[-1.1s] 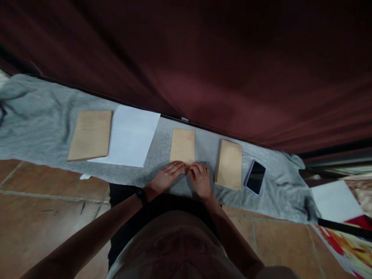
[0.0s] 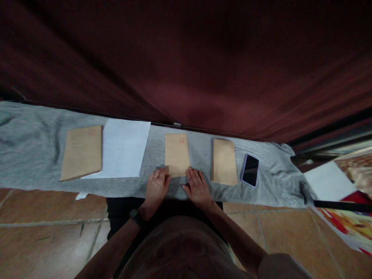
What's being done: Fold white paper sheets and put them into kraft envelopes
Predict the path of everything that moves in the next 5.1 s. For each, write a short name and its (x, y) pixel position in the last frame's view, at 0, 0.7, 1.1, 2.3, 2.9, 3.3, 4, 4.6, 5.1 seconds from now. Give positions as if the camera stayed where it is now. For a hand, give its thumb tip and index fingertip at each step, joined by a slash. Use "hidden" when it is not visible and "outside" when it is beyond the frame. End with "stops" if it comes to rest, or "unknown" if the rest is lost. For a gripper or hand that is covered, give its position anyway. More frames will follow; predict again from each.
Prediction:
kraft envelope: (177, 154) (177, 145) (181, 156) (176, 158) stops
left hand: (169, 178)/(169, 173) (175, 163)/(174, 155) (172, 163)/(167, 152) (188, 164)/(191, 154) (182, 150)/(183, 139) (183, 157)/(185, 147) (185, 178)/(189, 166) (179, 197)/(184, 179) (173, 200)/(178, 182)
right hand: (184, 186)/(185, 172) (189, 171)/(184, 164) (184, 174)/(186, 178) (180, 186)/(180, 174) (181, 186)/(180, 172) (181, 186)/(181, 172) (185, 183)/(184, 171) (185, 186)/(186, 171) (191, 183)/(191, 170)

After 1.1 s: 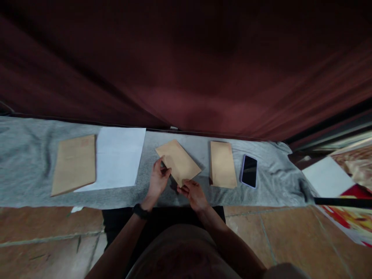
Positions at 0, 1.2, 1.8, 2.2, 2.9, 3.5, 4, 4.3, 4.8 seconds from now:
left hand: (169, 169)/(164, 159) (186, 169)/(188, 158) (180, 155)/(180, 144) (180, 162)/(182, 151) (183, 184)/(187, 171) (178, 204)/(183, 185) (172, 208)/(177, 189) (174, 204)/(177, 187) (169, 190)/(169, 179)
right hand: (182, 180)/(184, 184) (179, 193)/(178, 179) (179, 192)/(178, 178) (180, 192)/(179, 178) (184, 189)/(183, 177) (184, 192)/(184, 176) (190, 189)/(189, 175) (191, 176)/(189, 172) (192, 176)/(193, 177)

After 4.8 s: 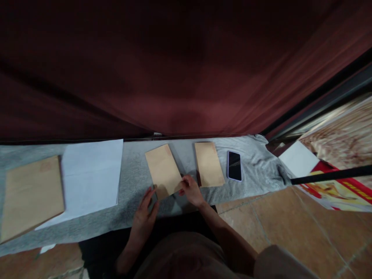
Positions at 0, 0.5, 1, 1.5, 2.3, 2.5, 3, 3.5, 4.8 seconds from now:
kraft envelope: (164, 170) (165, 171) (164, 172) (163, 172) (172, 168) (193, 160) (209, 162) stops
left hand: (156, 202)/(155, 190) (162, 194)/(157, 188) (161, 194)/(156, 191) (159, 193)/(155, 192) (170, 189)/(167, 191) (190, 183)/(187, 184) (202, 182)/(202, 179) (201, 182)/(200, 174) (203, 184)/(205, 178)
right hand: (180, 182)/(180, 182) (182, 186)/(181, 182) (165, 175)/(162, 165) (165, 167)/(164, 156) (191, 180)/(189, 172) (208, 174)/(207, 167) (223, 174)/(221, 170) (221, 176)/(221, 171) (219, 176)/(220, 172)

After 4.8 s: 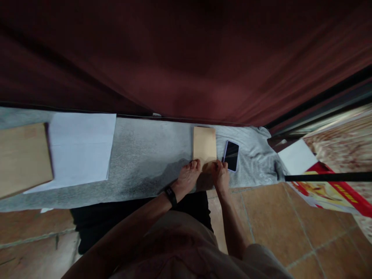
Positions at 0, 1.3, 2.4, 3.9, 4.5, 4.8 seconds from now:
white paper sheet: (79, 150) (79, 150) (79, 150) (124, 156) (155, 155) (156, 156)
left hand: (196, 170)/(199, 165) (209, 151)/(213, 142) (200, 171)/(205, 161) (146, 175)/(150, 171) (158, 175)/(159, 169) (143, 172)/(142, 160)
right hand: (214, 165)/(215, 161) (204, 166)/(207, 156) (204, 170)/(205, 159) (169, 169)/(168, 161) (176, 162)/(172, 153) (176, 162)/(177, 150)

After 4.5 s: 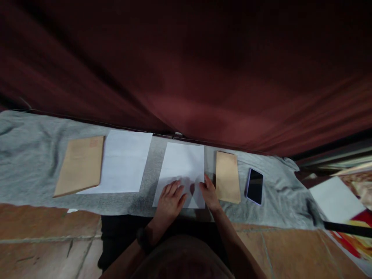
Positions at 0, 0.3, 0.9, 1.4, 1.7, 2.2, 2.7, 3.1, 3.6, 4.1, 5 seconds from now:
left hand: (184, 194)/(184, 188) (171, 188)/(170, 176) (181, 170)/(182, 159) (183, 157)/(185, 148) (176, 159)/(173, 148) (174, 185)/(176, 170) (162, 192)/(160, 177) (177, 203)/(183, 187) (170, 209)/(171, 192) (164, 205)/(174, 193) (160, 201)/(163, 198)
right hand: (200, 184)/(197, 173) (201, 183)/(203, 171) (190, 181)/(191, 170) (184, 155)/(186, 148) (193, 154)/(198, 147) (175, 186)/(179, 173) (188, 191)/(195, 177) (185, 200)/(188, 185) (192, 206)/(196, 189) (191, 211)/(194, 193) (200, 202)/(196, 199)

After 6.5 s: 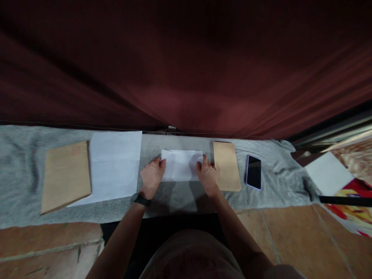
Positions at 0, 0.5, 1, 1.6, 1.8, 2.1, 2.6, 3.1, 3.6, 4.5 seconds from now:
left hand: (164, 161)/(160, 165) (164, 161)/(160, 163) (164, 161)/(160, 162) (182, 164)/(182, 154) (181, 166)/(183, 155) (179, 167)/(183, 155) (173, 166)/(169, 154) (177, 166)/(172, 154) (177, 168)/(173, 156) (169, 172)/(163, 160)
right hand: (200, 163)/(203, 157) (199, 162)/(203, 155) (186, 169)/(188, 157) (187, 168)/(189, 158) (183, 165)/(183, 155) (180, 163)/(181, 154) (189, 163)/(194, 153) (192, 164)/(199, 154) stops

